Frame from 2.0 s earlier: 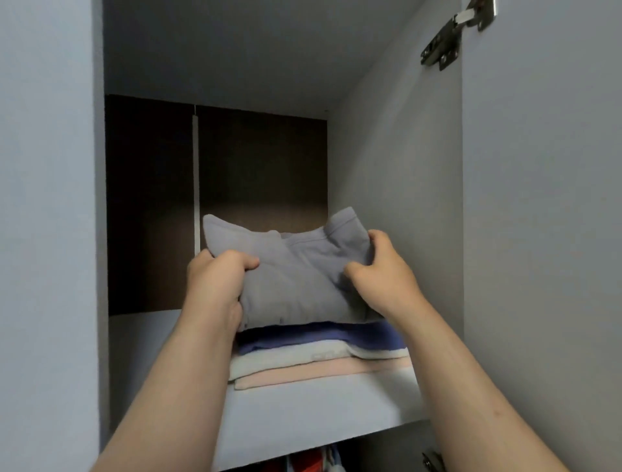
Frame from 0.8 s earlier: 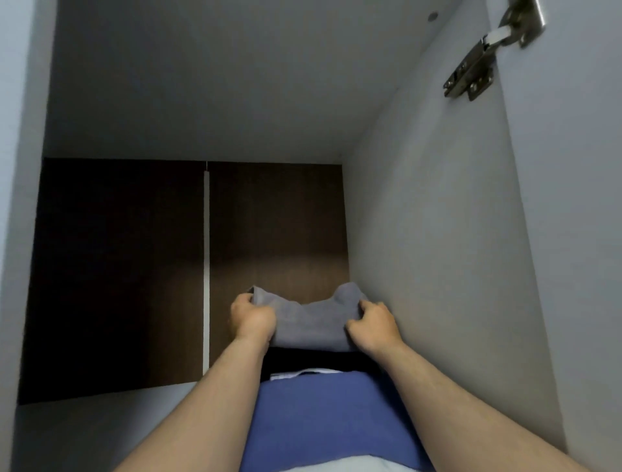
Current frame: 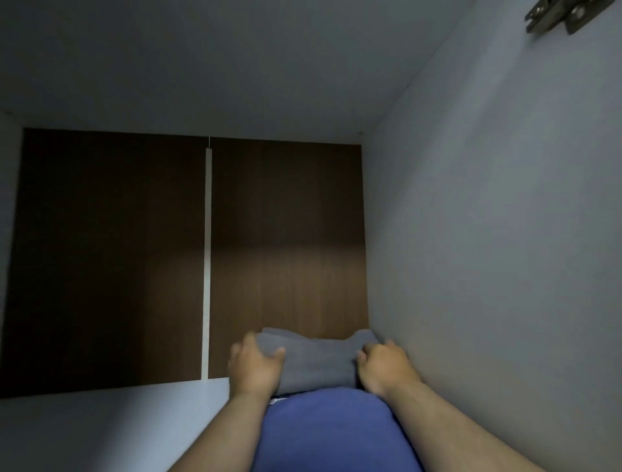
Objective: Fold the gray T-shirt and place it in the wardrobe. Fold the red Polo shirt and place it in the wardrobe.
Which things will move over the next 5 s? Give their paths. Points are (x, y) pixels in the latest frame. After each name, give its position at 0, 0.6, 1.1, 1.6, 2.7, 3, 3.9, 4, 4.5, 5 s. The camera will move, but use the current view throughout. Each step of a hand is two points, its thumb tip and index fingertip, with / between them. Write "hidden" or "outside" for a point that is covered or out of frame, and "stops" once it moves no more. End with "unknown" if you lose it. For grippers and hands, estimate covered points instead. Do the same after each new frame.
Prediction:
gray folded T-shirt: (317, 364) (333, 363) (333, 363) (333, 363) (333, 363) hidden hidden hidden hidden hidden
left hand: (280, 346)/(253, 334) (302, 349)/(300, 359) (316, 328)/(300, 309) (296, 393)/(279, 346) unknown
right hand: (360, 351)/(365, 350) (337, 344)/(352, 337) (355, 338)/(362, 320) (395, 397)/(384, 336) unknown

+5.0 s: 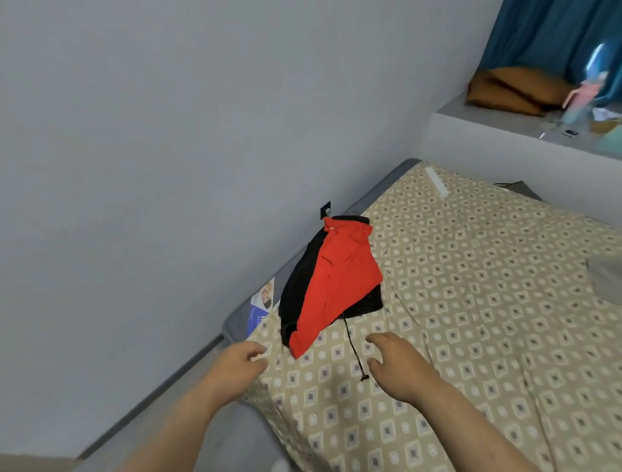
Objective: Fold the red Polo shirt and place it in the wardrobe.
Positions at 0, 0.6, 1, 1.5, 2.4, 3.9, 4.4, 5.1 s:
red polo shirt: (336, 277) (336, 277) (335, 274) (325, 284) (463, 337) (611, 251) (564, 219) (520, 218)
left hand: (264, 361)/(267, 349) (299, 307)/(301, 302) (306, 310)/(305, 301) (303, 312)/(302, 307) (452, 349)/(494, 314) (617, 205)/(599, 210) (548, 152)/(525, 116) (493, 148)/(493, 115)
right hand: (369, 354)/(365, 331) (329, 321)/(336, 313) (324, 318)/(326, 319) (336, 286)/(333, 288) (520, 413)/(506, 404) outside/(621, 222) outside (583, 241)/(595, 253)

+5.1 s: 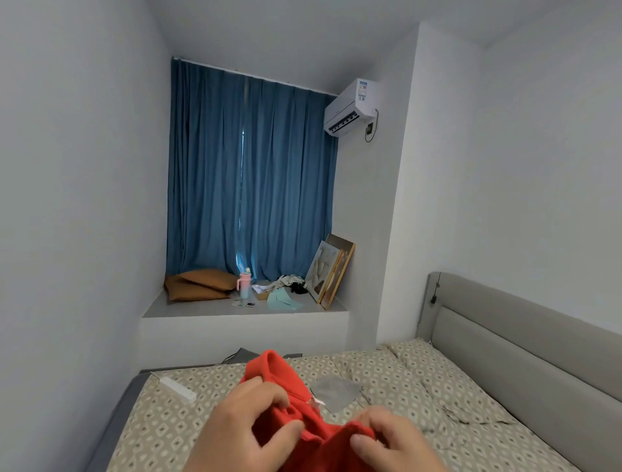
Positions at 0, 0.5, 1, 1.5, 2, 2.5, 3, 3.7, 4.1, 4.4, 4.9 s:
red polo shirt: (311, 438) (333, 451) (294, 454) (262, 456) (300, 470) outside outside (594, 465) outside outside outside
left hand: (301, 429)/(289, 408) (279, 470)/outside (301, 423)/(281, 402) (261, 392)/(248, 374) (238, 396)/(245, 387) (306, 405)/(310, 419) (427, 429)/(421, 445) (503, 372)/(512, 384) (541, 369)/(534, 377) (539, 435)/(529, 434) (476, 449)/(472, 454)
right hand: (358, 448)/(371, 458) (360, 406)/(358, 399) outside outside/(294, 471) (359, 419)/(351, 405) (427, 436)/(431, 444) outside outside outside outside outside

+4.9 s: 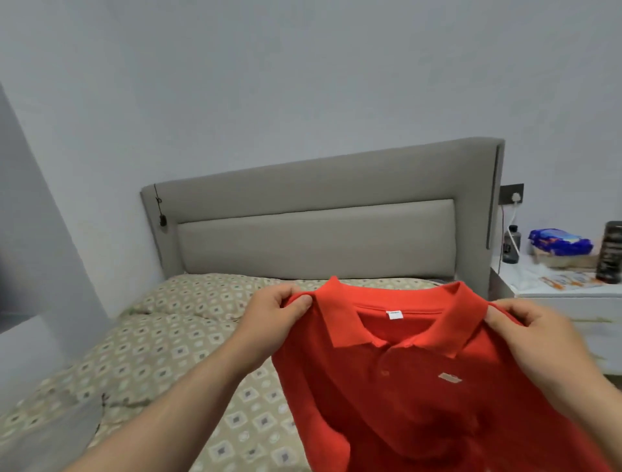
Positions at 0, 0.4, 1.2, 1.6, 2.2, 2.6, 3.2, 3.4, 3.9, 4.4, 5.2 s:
red polo shirt: (413, 404) (347, 348) (405, 458) (397, 430) (398, 461) outside outside outside outside outside (395, 437)
left hand: (310, 297)/(311, 309) (200, 127)/(204, 140) (353, 377)/(351, 390) (371, 344)/(359, 329) outside/(350, 449) outside outside outside outside outside/(436, 434) outside/(448, 427)
right hand: (474, 309)/(469, 306) (529, 109)/(524, 131) (460, 395)/(456, 403) (419, 356)/(428, 339) outside outside outside outside outside outside (540, 418)/(539, 423)

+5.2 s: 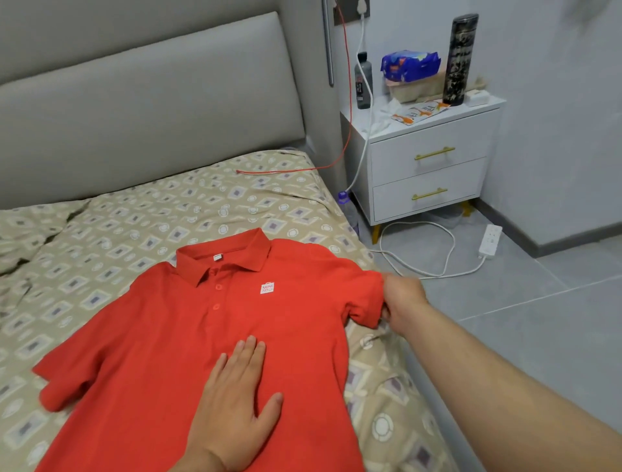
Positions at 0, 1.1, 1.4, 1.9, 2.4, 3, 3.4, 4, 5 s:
red polo shirt: (214, 365) (219, 364) (217, 367) (216, 361) (215, 363) (212, 367) (209, 364) (210, 381) (213, 386)
left hand: (278, 395)/(263, 336) (277, 392)/(260, 331) (276, 392)/(259, 329) (278, 401)/(265, 360) (277, 400)/(264, 359) (278, 391)/(264, 331) (274, 390)/(266, 336) (230, 364)/(212, 335) (54, 354)/(69, 382)
right hand: (377, 277)/(379, 281) (358, 284)/(359, 291) (385, 326)/(375, 320) (370, 266)/(364, 282) (369, 289)/(365, 294) (373, 290)/(370, 257) (268, 332)/(284, 293) (270, 329)/(284, 292) (128, 407)/(164, 348)

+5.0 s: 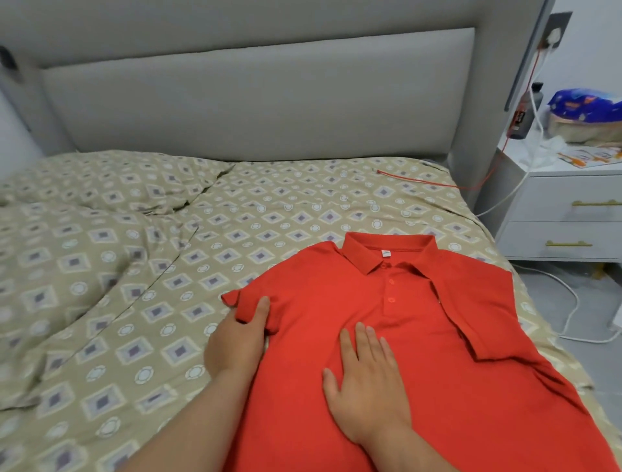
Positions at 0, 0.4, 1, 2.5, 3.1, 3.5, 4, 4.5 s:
red polo shirt: (398, 375) (395, 370) (389, 366) (389, 365) (388, 371) (390, 367) (387, 401) (387, 401)
left hand: (264, 296)/(257, 324) (260, 297)/(253, 270) (257, 272)/(233, 291) (248, 322)/(228, 335) (234, 306)/(234, 306) (335, 300)/(321, 277) (304, 392)/(284, 344) (301, 392)/(276, 354)
right hand: (327, 367)/(344, 322) (327, 366)/(342, 327) (328, 362)/(344, 317) (329, 379)/(345, 346) (329, 362)/(343, 319) (326, 374)/(341, 338) (329, 364)/(344, 324) outside

